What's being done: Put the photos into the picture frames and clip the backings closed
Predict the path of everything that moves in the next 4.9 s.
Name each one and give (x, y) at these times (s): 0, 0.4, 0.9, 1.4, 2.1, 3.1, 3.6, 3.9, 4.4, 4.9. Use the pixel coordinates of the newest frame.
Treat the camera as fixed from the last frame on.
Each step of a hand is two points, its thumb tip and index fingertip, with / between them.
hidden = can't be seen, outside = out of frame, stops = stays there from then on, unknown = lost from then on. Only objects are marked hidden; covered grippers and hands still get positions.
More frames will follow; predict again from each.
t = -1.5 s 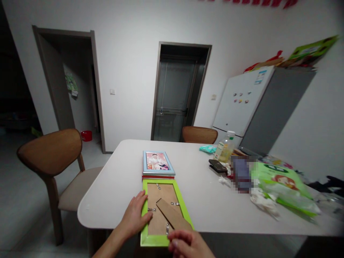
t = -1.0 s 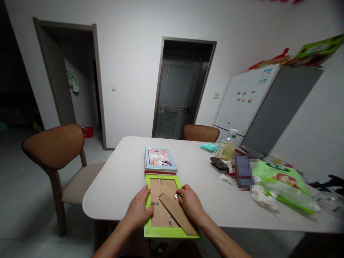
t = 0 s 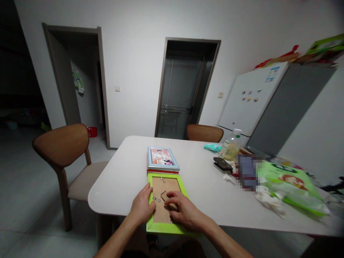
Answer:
brown backing board with stand: (168, 199) (168, 199) (168, 201) (168, 202) (169, 201) (169, 198) (171, 198) (174, 191) (134, 190) (129, 194)
left hand: (151, 202)/(153, 187) (151, 200)/(153, 188) (151, 199)/(153, 188) (151, 199)/(153, 186) (151, 199)/(152, 185) (154, 199)/(154, 184) (155, 199)/(157, 188) (154, 191)/(154, 182) (126, 187)/(128, 184) (139, 190)/(138, 178)
right hand: (175, 213)/(166, 207) (172, 218)/(165, 216) (171, 222)/(167, 219) (163, 180)/(162, 181) (167, 191)/(166, 183) (172, 201)/(171, 196) (174, 202)/(173, 197) (175, 191)/(173, 190) (147, 187)/(148, 182) (187, 192)/(187, 183)

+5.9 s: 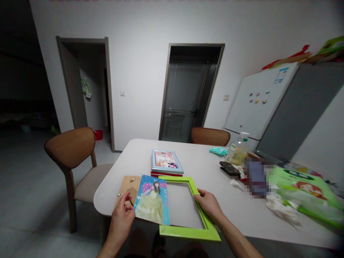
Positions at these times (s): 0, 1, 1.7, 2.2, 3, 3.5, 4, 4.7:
brown backing board with stand: (129, 193) (129, 193) (129, 193) (129, 193) (129, 193) (133, 195) (161, 195) (176, 203)
photo of a woman in a yellow dress: (152, 199) (147, 180) (184, 201) (181, 200) (176, 203) (178, 203) (178, 203) hidden
left hand: (133, 207)/(131, 192) (142, 189)/(145, 181) (171, 231)/(170, 206) (171, 241)/(172, 214) (171, 239)/(172, 219) (120, 218)/(124, 203) (153, 215)/(154, 205) (172, 240)/(171, 220)
right hand: (197, 195)/(193, 189) (168, 195)/(164, 196) (191, 195)/(183, 187) (189, 191)/(184, 192) (184, 194)/(187, 192) (141, 207)/(142, 196) (173, 210)/(165, 197) (187, 218)/(179, 208)

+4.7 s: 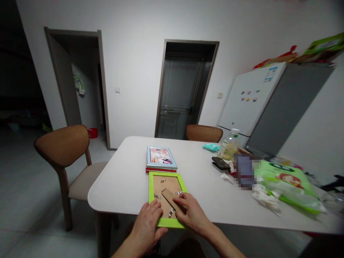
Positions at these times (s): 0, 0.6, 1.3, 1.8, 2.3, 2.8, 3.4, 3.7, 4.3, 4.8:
left hand: (165, 231)/(164, 213) (164, 230)/(163, 208) (162, 230)/(162, 208) (163, 231)/(162, 209) (166, 231)/(163, 212) (165, 233)/(162, 207) (170, 237)/(167, 210) (171, 238)/(170, 214) (162, 233)/(163, 215) (173, 232)/(177, 212)
right hand: (179, 211)/(172, 202) (176, 226)/(169, 216) (158, 195)/(156, 197) (156, 196)/(158, 201) (181, 193)/(179, 197) (164, 181)/(163, 183) (166, 174)/(166, 177) (177, 187)/(174, 188) (177, 238)/(168, 219) (191, 209)/(186, 197)

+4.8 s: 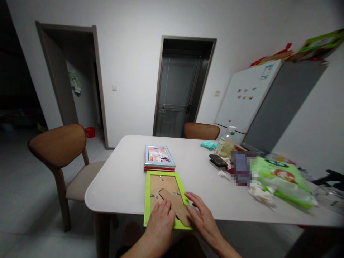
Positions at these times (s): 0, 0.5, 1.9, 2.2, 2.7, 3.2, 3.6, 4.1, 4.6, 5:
green picture frame: (166, 198) (185, 183) (205, 188) stops
light blue picture frame: (159, 156) (159, 156) (159, 155) (155, 163) (166, 190) (161, 196) stops
brown backing board with stand: hidden hidden hidden hidden (163, 188) (159, 194) stops
pink photo of a person in white: (159, 154) (159, 154) (158, 154) (154, 162) hidden hidden hidden hidden hidden hidden
left hand: (171, 231)/(175, 211) (188, 206)/(184, 196) unknown
right hand: (189, 208)/(184, 195) (189, 196)/(180, 189) (157, 168)/(156, 162) (153, 178)/(151, 172) (181, 185)/(175, 176) (177, 197)/(174, 187) (175, 194)/(170, 190) (171, 190)/(167, 187) (158, 209)/(155, 208) (146, 193)/(146, 194)

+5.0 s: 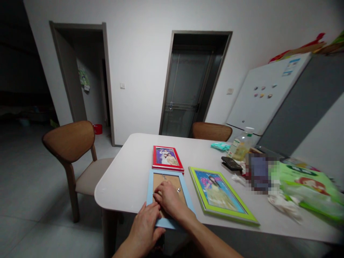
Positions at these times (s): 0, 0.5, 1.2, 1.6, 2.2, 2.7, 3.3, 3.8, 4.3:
light blue picture frame: (170, 197) (171, 197) (171, 196) (175, 203) (172, 197) (176, 196) stops
brown backing board with stand: (170, 196) (170, 196) (170, 196) (170, 190) (129, 191) stops
pink photo of a person in white: hidden hidden hidden hidden (171, 197) (175, 194) (152, 185) (149, 193) (147, 192)
left hand: (160, 230)/(163, 207) (160, 231)/(164, 210) (161, 231)/(165, 207) (157, 208)/(155, 191) (120, 193)/(119, 185) (152, 199)/(152, 185) (143, 189)/(141, 178) (135, 205)/(136, 194) (151, 217)/(157, 194)
right hand: (156, 193)/(155, 194) (164, 178)/(163, 180) (170, 201)/(170, 193) (169, 192)/(165, 186) (187, 196)/(186, 185) (190, 190)/(192, 176) (191, 189)/(192, 178) (190, 194)/(189, 191) (161, 189)/(164, 176)

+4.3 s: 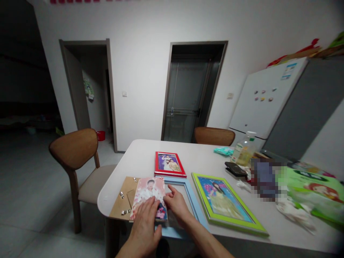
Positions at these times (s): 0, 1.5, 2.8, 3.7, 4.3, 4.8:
brown backing board with stand: (128, 197) (128, 197) (156, 198) (176, 204) stops
pink photo of a person in white: (150, 199) (176, 201) (179, 191) hidden hidden hidden
left hand: (154, 225)/(160, 201) (169, 234)/(173, 220) (151, 222)/(153, 206) (175, 242)/(171, 220) (174, 242)/(170, 218) (174, 241)/(170, 217)
right hand: (164, 197)/(166, 182) (185, 193)/(181, 185) (174, 221)/(164, 204) (191, 204)/(185, 201) (190, 207)/(185, 205) (184, 230)/(176, 230)

